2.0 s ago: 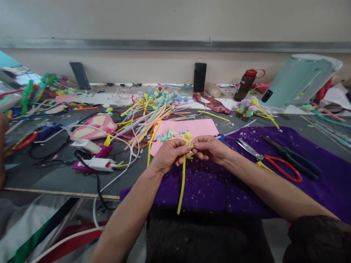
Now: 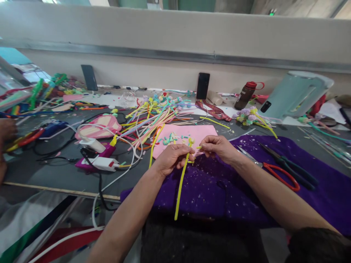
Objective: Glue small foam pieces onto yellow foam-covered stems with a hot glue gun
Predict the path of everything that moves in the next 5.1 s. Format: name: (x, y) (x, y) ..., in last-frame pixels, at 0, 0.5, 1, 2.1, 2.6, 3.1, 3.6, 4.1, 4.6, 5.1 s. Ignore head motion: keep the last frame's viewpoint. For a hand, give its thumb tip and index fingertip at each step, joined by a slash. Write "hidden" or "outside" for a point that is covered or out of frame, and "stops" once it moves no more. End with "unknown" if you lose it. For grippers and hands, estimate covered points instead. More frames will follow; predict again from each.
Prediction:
long yellow fuzzy stem: (182, 180) (179, 182) (181, 176) (180, 174) (180, 173) (184, 173) stops
blue hot glue gun: (224, 145) (224, 145) (221, 146) (226, 123) (227, 127) (217, 135) stops
small yellow foam piece: (199, 148) (203, 170) (198, 173) stops
left hand: (191, 149)/(195, 152) (193, 150)/(196, 151) (192, 148)/(195, 151) (187, 143)/(190, 144) stops
right hand: (202, 146)/(202, 149) (204, 167)/(202, 170) (223, 142)/(222, 141) (227, 132)/(224, 127) (223, 135)/(217, 132) (215, 144)/(211, 144) (214, 147)/(211, 143) (213, 146)/(215, 154) (213, 147)/(217, 157) (213, 148)/(217, 157)

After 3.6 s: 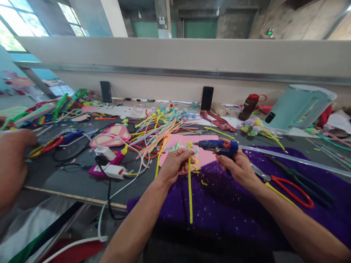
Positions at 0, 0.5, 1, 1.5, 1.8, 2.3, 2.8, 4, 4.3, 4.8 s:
right hand: (220, 158)/(216, 153) (219, 157)/(221, 165) (219, 157)/(223, 167) (219, 158)/(222, 168) (218, 159)/(222, 168) (219, 158)/(216, 158) (219, 158)/(216, 155) (218, 159)/(215, 152) (221, 156)/(220, 161) (221, 153)/(222, 153)

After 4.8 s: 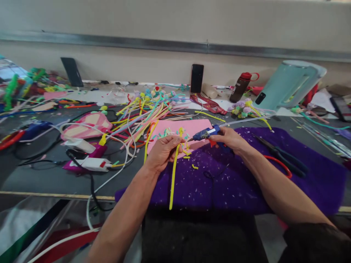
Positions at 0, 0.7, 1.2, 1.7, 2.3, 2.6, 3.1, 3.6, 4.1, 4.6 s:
long yellow fuzzy stem: (174, 170) (174, 168) (177, 169) (177, 172) (178, 176) (185, 177) (185, 184) (177, 185) (161, 176) (162, 177)
small yellow foam piece: (195, 167) (195, 167) (194, 165) (196, 155) (203, 142) (198, 145) (195, 145) (199, 145) (202, 148) (200, 151)
left hand: (182, 138)/(184, 142) (182, 139)/(185, 140) (184, 141)/(187, 143) (185, 142)/(188, 145) (189, 145)/(191, 148) (192, 145)/(194, 149) (194, 148)/(194, 154) (193, 150)/(195, 156) (194, 153)/(194, 162) (194, 154)/(193, 163)
right hand: (211, 137)/(212, 137) (211, 130)/(212, 132) (197, 167)/(194, 166) (198, 157)/(199, 158) (202, 146)/(203, 144) (199, 147)/(201, 147) (197, 149)/(197, 144) (205, 146)/(204, 147) (207, 147)/(206, 149) (205, 150)/(204, 151)

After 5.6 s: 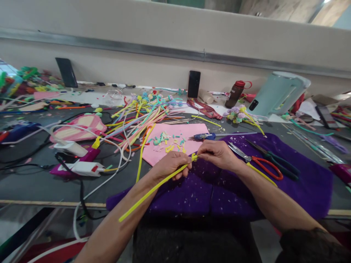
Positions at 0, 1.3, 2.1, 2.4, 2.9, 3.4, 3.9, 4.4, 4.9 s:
long yellow fuzzy stem: (157, 186) (177, 177) (186, 182) (188, 185) (188, 187) (187, 187) stops
left hand: (191, 161)/(191, 169) (188, 149)/(192, 155) (190, 153)/(187, 158) (193, 156)/(190, 159) (195, 158)/(192, 160) (194, 157)/(191, 161) (191, 154)/(189, 159) (192, 156)/(188, 158) (194, 157)/(189, 160)
right hand: (200, 157)/(198, 158) (186, 166)/(183, 170) (198, 152)/(197, 152) (199, 149)/(197, 151) (198, 151)/(199, 155) (198, 152)/(198, 155) (202, 147)/(197, 150) (198, 152)/(197, 154) (197, 153)/(197, 156)

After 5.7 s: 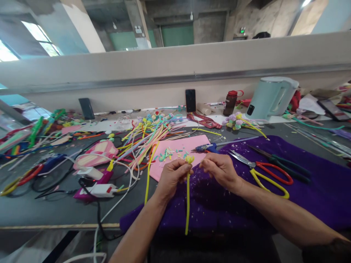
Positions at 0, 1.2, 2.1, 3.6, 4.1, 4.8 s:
long yellow fuzzy stem: (188, 195) (182, 195) (171, 202) (173, 201) (175, 201) (177, 196)
left hand: (191, 166)/(190, 171) (188, 163)/(188, 166) (195, 174)/(194, 178) (196, 173)/(196, 177) (196, 171)/(195, 176) (188, 165)/(191, 169)
right hand: (203, 162)/(204, 171) (189, 175)/(193, 183) (201, 164)/(193, 162) (200, 163)/(194, 165) (204, 159)/(197, 156) (199, 163)/(196, 161)

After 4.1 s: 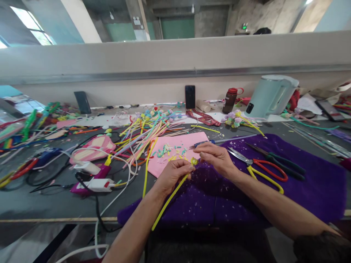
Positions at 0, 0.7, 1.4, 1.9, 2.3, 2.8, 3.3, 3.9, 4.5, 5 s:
long yellow fuzzy stem: (172, 196) (174, 191) (168, 186) (169, 187) (169, 185) stops
blue hot glue gun: (208, 143) (208, 143) (208, 143) (208, 143) (208, 147) (199, 148) (208, 145) (212, 131) (206, 130) (205, 136)
left hand: (194, 167)/(193, 172) (186, 161)/(189, 165) (176, 157)/(177, 158) (177, 158)/(178, 159) (177, 157)/(177, 158) stops
right hand: (202, 155)/(196, 152) (197, 160)/(194, 157) (202, 158)/(197, 157) (207, 153)/(202, 151) (216, 142)/(210, 141) (207, 151)/(203, 149) (217, 145)/(221, 147) (217, 138)/(217, 140) (218, 138)/(212, 135) (216, 132)/(214, 141)

